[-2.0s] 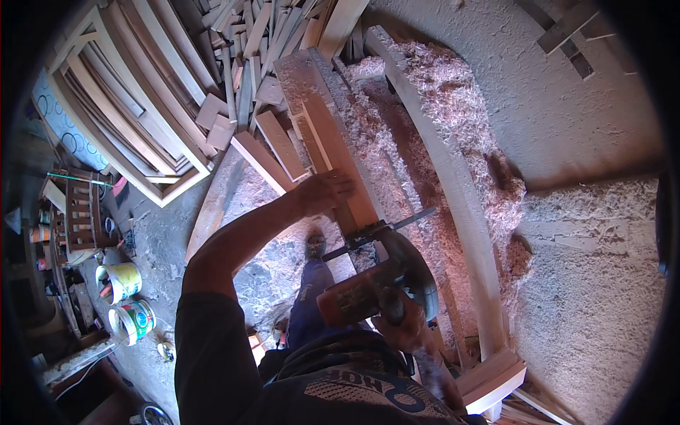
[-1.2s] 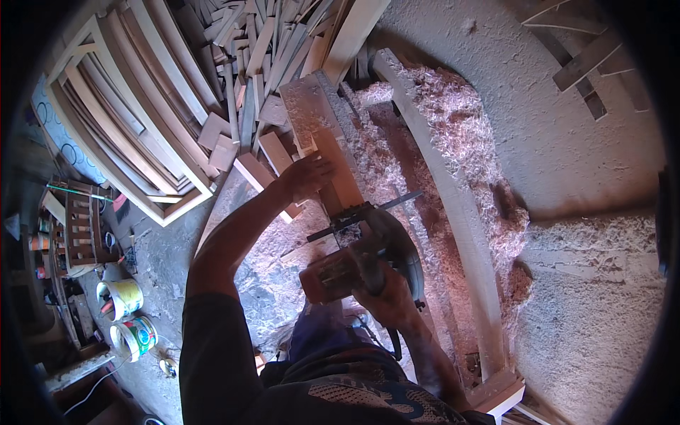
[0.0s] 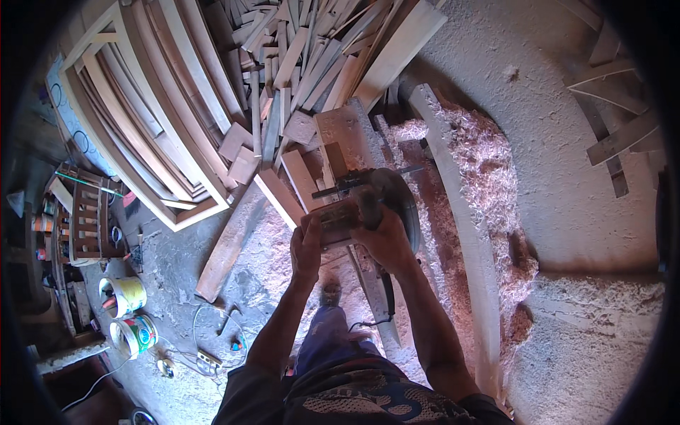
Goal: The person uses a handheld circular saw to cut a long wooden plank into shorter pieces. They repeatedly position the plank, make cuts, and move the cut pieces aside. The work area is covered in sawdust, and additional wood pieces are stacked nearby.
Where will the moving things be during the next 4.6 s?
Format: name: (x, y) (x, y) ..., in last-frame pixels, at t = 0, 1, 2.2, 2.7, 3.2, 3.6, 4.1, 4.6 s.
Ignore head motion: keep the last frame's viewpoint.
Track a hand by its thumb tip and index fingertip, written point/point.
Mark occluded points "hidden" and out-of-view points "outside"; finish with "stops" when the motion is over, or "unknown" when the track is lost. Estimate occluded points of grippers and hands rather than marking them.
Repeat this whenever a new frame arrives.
handheld circular saw: (361, 207) (350, 152) (434, 417) (420, 415) outside outside outside outside
short orange-brown wooden plank: (359, 255) (359, 255) (353, 265) (300, 263) (310, 216) stops
left hand: (313, 218)/(324, 223) (301, 168)/(306, 162) (349, 278)/(345, 274) (299, 257)/(298, 256) (337, 205)/(333, 193) (457, 345)/(457, 338) outside/(433, 424) (451, 417)/(447, 407)
right hand: (355, 230)/(361, 212) (347, 177)/(351, 159) outside/(449, 409) outside/(431, 414) outside outside outside outside

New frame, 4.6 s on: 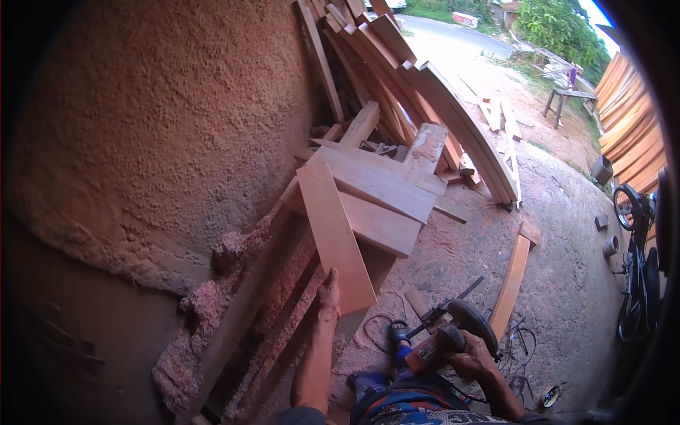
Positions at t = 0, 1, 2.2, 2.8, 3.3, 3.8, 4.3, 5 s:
handheld circular saw: (452, 335) (334, 371) (324, 360) (325, 369) (323, 371) (323, 369) (325, 367) (322, 363)
short orange-brown wooden plank: (335, 234) (275, 408) stops
left hand: (334, 270)/(336, 269) (307, 420)/(316, 414) (318, 411)/(284, 415) (297, 417)/(255, 408) (302, 417)/(256, 409) stops
right hand: (445, 357)/(452, 337) (350, 379)/(332, 363) (349, 372)/(332, 358) (351, 386)/(337, 370) (350, 388)/(334, 373) (352, 386)/(335, 370) (354, 383)/(335, 367) (353, 380)/(336, 364)

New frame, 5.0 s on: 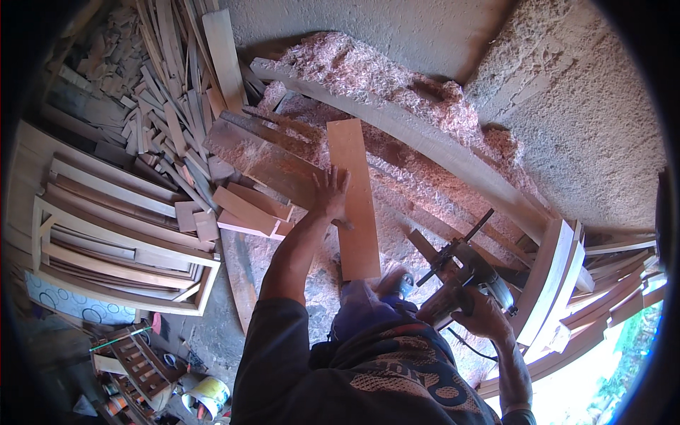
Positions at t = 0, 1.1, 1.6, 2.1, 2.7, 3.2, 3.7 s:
handheld circular saw: (465, 282) (462, 277) (473, 267) (474, 266) (495, 264) (426, 267) (413, 257)
short orange-brown wooden plank: (354, 198) (342, 191) (357, 188) (325, 200) (310, 197) (317, 189) (309, 186)
left hand: (348, 229)/(345, 171) (345, 221)/(332, 211) (387, 214)/(344, 198) (355, 220)/(328, 211) (338, 200)/(305, 210) (296, 215)/(288, 191) (336, 219)/(340, 197)
right hand: (453, 317)/(461, 293) (459, 310)/(461, 287) (471, 301)/(472, 278) (478, 292)/(474, 269) (499, 295)/(498, 271) (442, 303)/(435, 271) (419, 291)/(413, 260)

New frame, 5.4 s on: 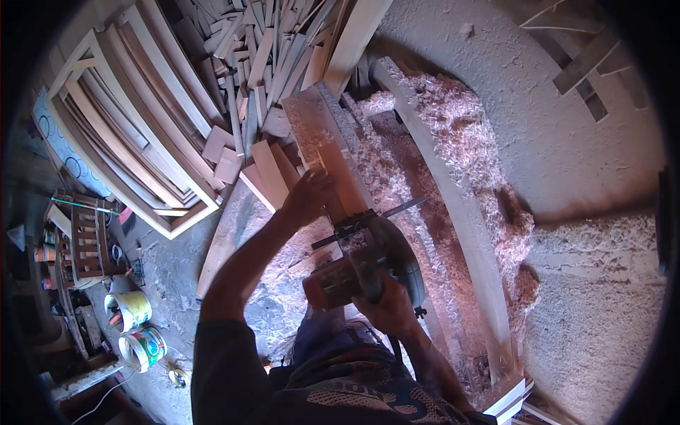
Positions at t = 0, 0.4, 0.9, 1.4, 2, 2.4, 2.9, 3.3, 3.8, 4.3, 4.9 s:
handheld circular saw: (367, 263) (351, 224) (326, 173) (303, 122) (429, 235) (464, 360) (467, 377) (467, 374) (466, 375) (465, 379) (434, 370)
short orange-brown wooden plank: (344, 191) (323, 168) (323, 168) (323, 168) (323, 168) (363, 245) (369, 258) (359, 259) (368, 261) (373, 253) (363, 223)
left hand: (327, 210)/(334, 180) (296, 245)/(310, 248) (278, 190)/(291, 189) (260, 136)/(272, 137) (346, 213)/(321, 204) (368, 254)/(340, 222) (385, 263)/(363, 227) (365, 262)/(385, 255) (376, 279)/(357, 266) (392, 266)/(358, 242) (368, 228)/(338, 207)
right hand: (356, 300)/(366, 273) (336, 257)/(347, 232) (316, 196)/(324, 173) (292, 130)/(300, 122) (425, 270)/(431, 249) (457, 384)/(467, 359) (463, 404)/(478, 373) (461, 403)/(477, 371) (464, 399)/(483, 369) (466, 401)/(480, 373) (424, 404)/(437, 377)

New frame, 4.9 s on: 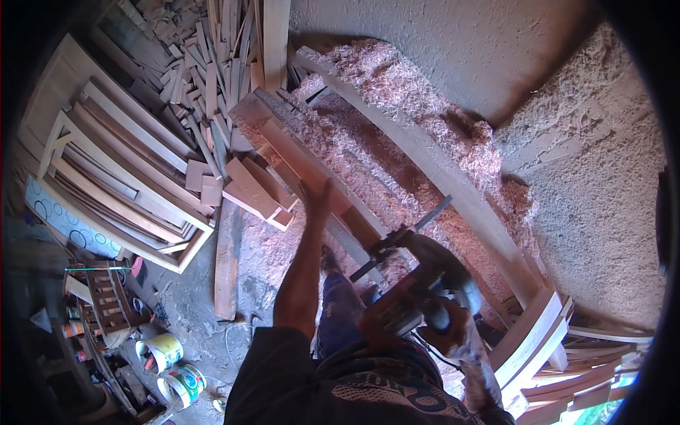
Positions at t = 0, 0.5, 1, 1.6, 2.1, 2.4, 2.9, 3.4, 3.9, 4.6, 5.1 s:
handheld circular saw: (420, 289) (391, 277) (388, 273) (379, 262) (349, 227) (332, 207) (305, 178) (285, 155) (264, 133) (243, 95) (401, 203)
short orange-brown wooden plank: (319, 178) (302, 173) (300, 172) (289, 162) (282, 146) (270, 137) (191, 104) stops
left hand: (328, 185)/(297, 177) (334, 235)/(344, 203) (336, 220)/(345, 201) (328, 212)/(339, 197) (305, 193)/(315, 172) (295, 183)/(304, 160) (271, 167)/(261, 160) (251, 189)/(263, 187) (235, 162)/(245, 157) (217, 127)/(226, 127) (308, 191)/(307, 197)
right hand: (422, 332)/(428, 298) (391, 310)/(393, 281) (387, 311)/(389, 279) (379, 298)/(381, 269) (348, 261)/(350, 237) (328, 239)/(332, 217) (298, 206)/(306, 188) (274, 177)/(281, 161) (256, 148)/(261, 135) (245, 113)/(248, 99) (402, 237)/(412, 214)

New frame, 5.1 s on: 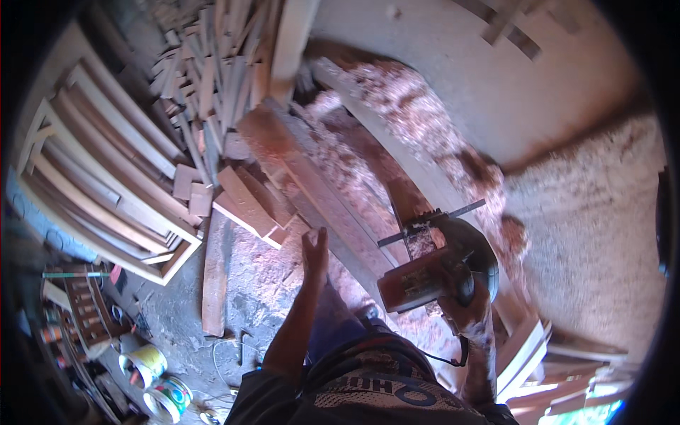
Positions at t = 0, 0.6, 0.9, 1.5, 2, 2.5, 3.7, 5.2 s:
handheld circular saw: (441, 266) (452, 347) (441, 354) (431, 363) (428, 384) outside outside (471, 343)
short orange-brown wooden plank: (336, 216) (331, 226) (320, 238) (258, 245) (256, 214) stops
short pale wooden plank: (517, 351) (517, 351) (517, 351) (517, 351) (517, 351) (517, 351) (458, 316) (367, 253)
left hand: (325, 228)/(318, 230) (351, 235)/(319, 225) (322, 255)/(317, 253) (255, 238)/(256, 242) (297, 192)/(288, 182) (461, 320)/(459, 318) (385, 300)/(383, 292) (370, 244)/(336, 236)
right hand: (443, 298)/(449, 275) (448, 372)/(458, 353) (440, 377)/(445, 357) (430, 386)/(437, 360) (415, 398)/(427, 390) outside/(418, 424) outside (466, 363)/(473, 340)

